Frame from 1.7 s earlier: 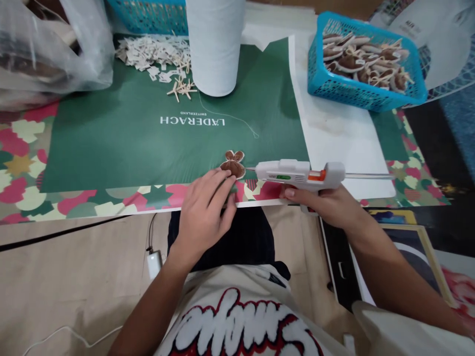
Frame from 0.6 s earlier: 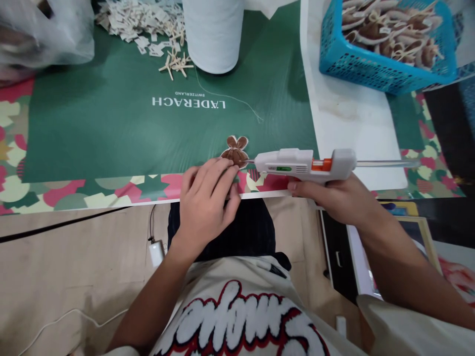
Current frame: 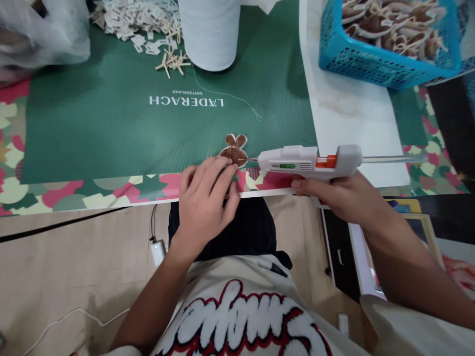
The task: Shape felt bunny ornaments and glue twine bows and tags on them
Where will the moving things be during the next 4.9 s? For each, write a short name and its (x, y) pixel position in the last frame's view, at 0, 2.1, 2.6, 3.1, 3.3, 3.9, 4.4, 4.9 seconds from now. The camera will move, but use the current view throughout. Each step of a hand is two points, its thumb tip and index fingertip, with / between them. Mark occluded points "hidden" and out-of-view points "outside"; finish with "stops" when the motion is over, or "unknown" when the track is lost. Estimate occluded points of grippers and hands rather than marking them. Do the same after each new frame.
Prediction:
white hot glue gun: (319, 162) hidden (391, 135) stops
cream twine bow: hidden hidden hidden (200, 93) (236, 129) (229, 141) (231, 143) (233, 144)
left hand: (231, 185)/(243, 169) (214, 183)/(222, 161) (162, 163)/(179, 139) (99, 196)/(137, 172) (202, 146)/(208, 137) (227, 157)/(230, 139) (229, 155)/(234, 139) (230, 148)/(239, 141)

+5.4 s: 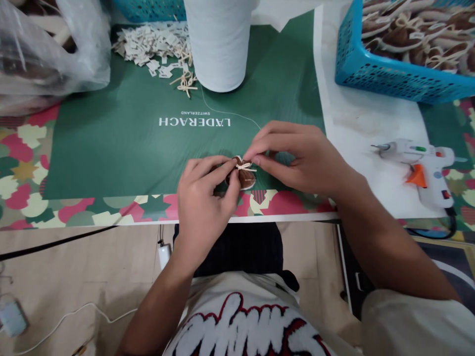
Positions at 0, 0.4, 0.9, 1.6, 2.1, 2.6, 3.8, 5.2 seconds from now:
brown felt bunny ornament: (244, 175) (242, 176) (243, 175) (243, 175) (234, 180) (227, 183) (234, 190) (237, 174)
cream twine bow: (243, 166) (239, 166) (240, 166) (244, 167) (235, 172) (227, 174) (235, 181) (237, 166)
small white tag: hidden hidden hidden hidden hidden hidden (241, 223) (250, 179)
left hand: (238, 171)/(246, 165) (234, 167)/(247, 166) (236, 165)/(246, 165) (231, 167)/(241, 164) (225, 184)/(234, 169) (220, 188)/(230, 171) (241, 220)/(242, 225) (238, 187)/(245, 177)
right hand: (255, 157)/(243, 166) (252, 166)/(240, 173) (253, 166)/(240, 172) (265, 151)/(246, 155) (236, 107)/(216, 114) (157, 64)/(154, 73) (258, 228)/(250, 214) (259, 176)/(258, 182)

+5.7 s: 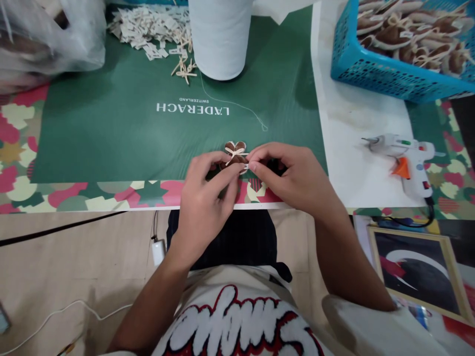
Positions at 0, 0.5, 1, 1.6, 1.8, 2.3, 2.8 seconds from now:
right hand: (252, 165)/(250, 171) (266, 165)/(254, 165) (254, 179)/(244, 166) (255, 179)/(243, 166) (254, 179)/(241, 165) (254, 179)/(244, 165) (256, 171)/(251, 164)

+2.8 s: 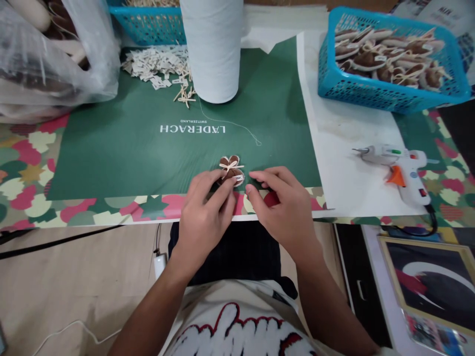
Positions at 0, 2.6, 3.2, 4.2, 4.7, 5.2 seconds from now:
brown felt bunny ornament: (231, 171) (227, 178) (227, 178) (227, 178) (204, 200) (208, 196)
cream twine bow: (231, 166) (225, 171) (225, 171) (225, 171) (214, 186) (204, 200)
right hand: (253, 184)/(247, 178) (211, 158)/(205, 159) (179, 130)/(194, 140) (242, 179)/(255, 191) (193, 202)/(190, 207) (204, 205)/(202, 203)

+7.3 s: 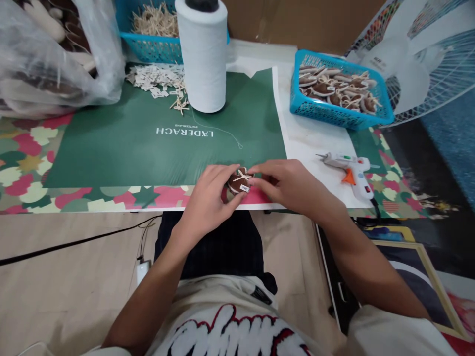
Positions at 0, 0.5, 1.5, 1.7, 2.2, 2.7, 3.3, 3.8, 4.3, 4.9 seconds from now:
left hand: (244, 191)/(245, 169) (242, 192)/(245, 173) (254, 228)/(257, 212) (245, 229)/(249, 224) (232, 251)/(231, 256) (249, 290)/(248, 257) (234, 277)/(233, 277) (208, 270)/(210, 268) (240, 307)/(240, 311) (213, 230)/(215, 223)
right hand: (251, 179)/(247, 179) (248, 159)/(253, 167) (278, 222)/(255, 211) (278, 248)/(254, 224) (285, 274)/(260, 258) (291, 290)/(265, 262) (277, 293)/(259, 266) (314, 286)/(295, 285) (238, 286)/(225, 287) (301, 264)/(301, 265)

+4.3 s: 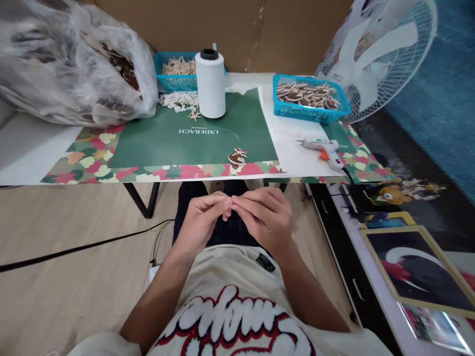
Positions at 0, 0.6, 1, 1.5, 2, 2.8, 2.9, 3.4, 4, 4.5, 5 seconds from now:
left hand: (235, 200)/(237, 211) (219, 176)/(220, 177) (222, 154)/(220, 145) (229, 155)/(228, 145) (234, 158)/(237, 143) (232, 149)/(238, 146) (232, 149)/(238, 146) (231, 145)/(236, 139) (239, 166)/(242, 173) (226, 181)/(234, 184) (225, 200)/(241, 212)
right hand: (236, 206)/(227, 201) (288, 213)/(288, 216) unknown

